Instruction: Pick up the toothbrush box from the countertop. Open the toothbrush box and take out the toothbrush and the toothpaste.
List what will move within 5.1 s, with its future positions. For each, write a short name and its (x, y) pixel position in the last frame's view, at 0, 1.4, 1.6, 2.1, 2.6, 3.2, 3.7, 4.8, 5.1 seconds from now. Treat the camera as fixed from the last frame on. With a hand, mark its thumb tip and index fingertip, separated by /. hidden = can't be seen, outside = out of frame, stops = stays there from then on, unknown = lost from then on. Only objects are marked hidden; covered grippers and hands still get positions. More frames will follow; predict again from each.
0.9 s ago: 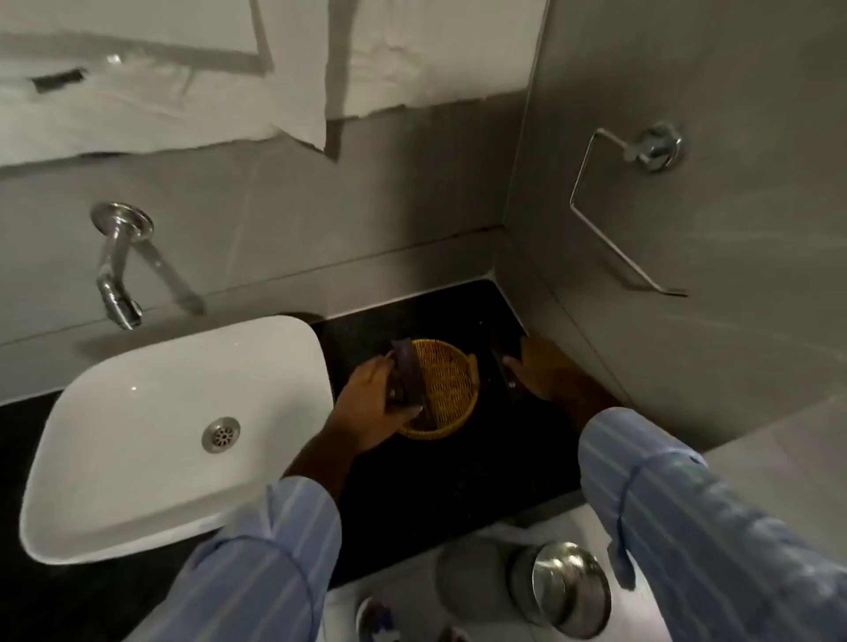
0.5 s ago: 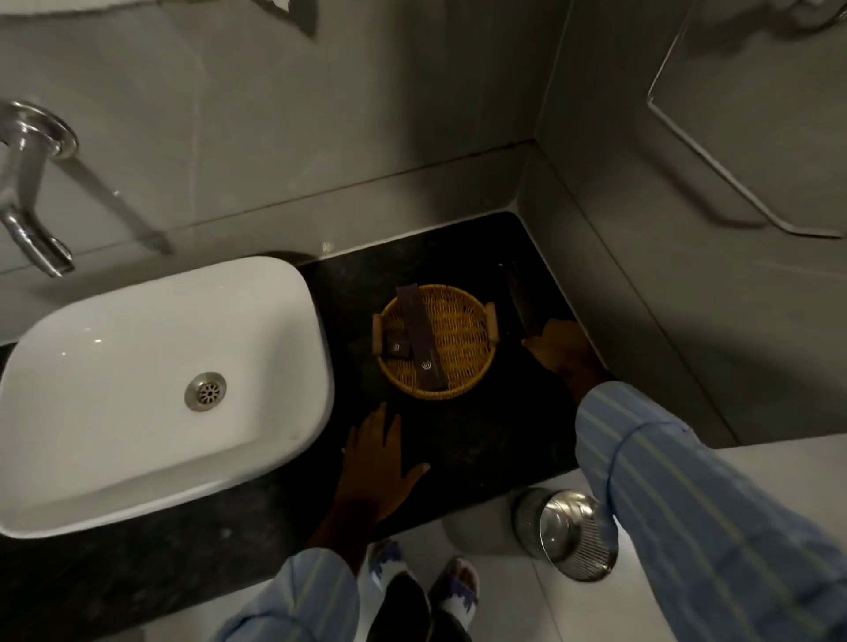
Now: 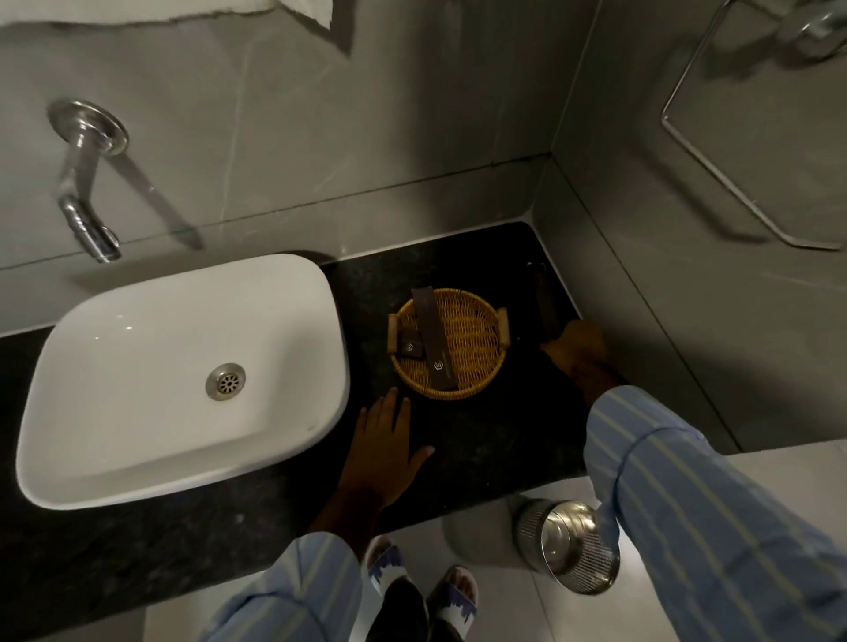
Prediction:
long dark brown toothbrush box: (547, 307) (559, 62) (554, 70) (538, 28) outside outside outside (607, 57) (567, 297)
white toothbrush: hidden hidden hidden hidden hidden hidden hidden (474, 52) (506, 241)
small red and blue toothpaste tube: hidden hidden hidden hidden hidden (433, 73) hidden (466, 131) (505, 287)
left hand: (432, 441)/(405, 394) outside outside outside (383, 37)/(384, 19) (400, 35)/(434, 50) (461, 62)/(462, 81) (460, 152)/(463, 166) (501, 293)/(499, 301)
right hand: (545, 348)/(565, 346) (638, 181)/(655, 129) (636, 178)/(649, 126) (552, 37)/(523, 103) outside outside outside (624, 52)/(606, 73) (576, 288)/(570, 288)

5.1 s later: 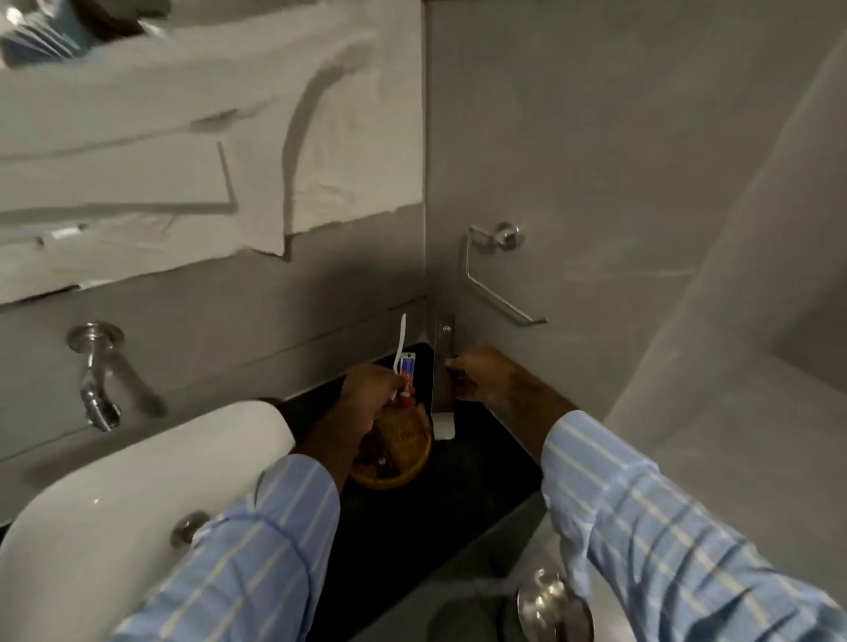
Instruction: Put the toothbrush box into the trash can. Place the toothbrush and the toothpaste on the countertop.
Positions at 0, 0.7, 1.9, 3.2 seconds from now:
long dark brown toothbrush box: (443, 373) (548, 535) (594, 596) hidden
white toothbrush: (400, 349) (511, 493) (572, 518) (417, 394)
small red and blue toothpaste tube: (406, 376) (507, 524) (550, 543) (386, 396)
left hand: (404, 379)/(406, 386) (511, 533)/(505, 531) (549, 541)/(542, 537) (389, 387)/(381, 379)
right hand: (445, 366)/(442, 367) (561, 536)/(554, 539) (595, 498)/(598, 511) (415, 367)/(411, 354)

